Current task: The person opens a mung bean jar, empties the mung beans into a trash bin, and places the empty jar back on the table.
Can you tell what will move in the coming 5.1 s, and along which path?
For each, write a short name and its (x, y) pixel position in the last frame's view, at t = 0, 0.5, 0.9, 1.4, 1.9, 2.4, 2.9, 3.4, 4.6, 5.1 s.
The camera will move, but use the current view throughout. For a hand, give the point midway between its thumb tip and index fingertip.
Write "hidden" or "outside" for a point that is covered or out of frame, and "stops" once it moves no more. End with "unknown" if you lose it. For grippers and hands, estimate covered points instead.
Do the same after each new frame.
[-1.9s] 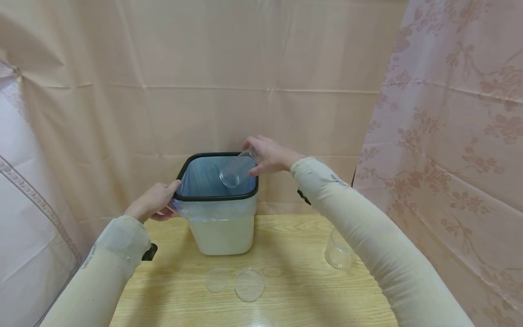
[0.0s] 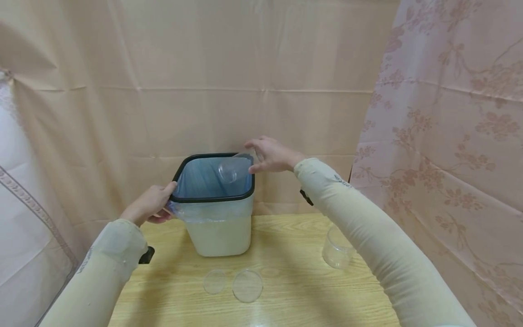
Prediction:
tall clear plastic jar: (238, 167) (245, 164) (253, 160) (259, 164) (263, 167) (267, 173) (269, 180) (279, 188) (287, 224) (283, 234)
right hand: (247, 159) (253, 156) (261, 155) (268, 164) (271, 171) (271, 180) (272, 187) (280, 191) (286, 223) (283, 233)

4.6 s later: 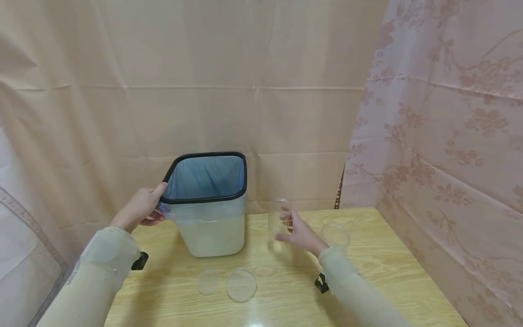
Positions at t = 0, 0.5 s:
right hand: (279, 221) (276, 232)

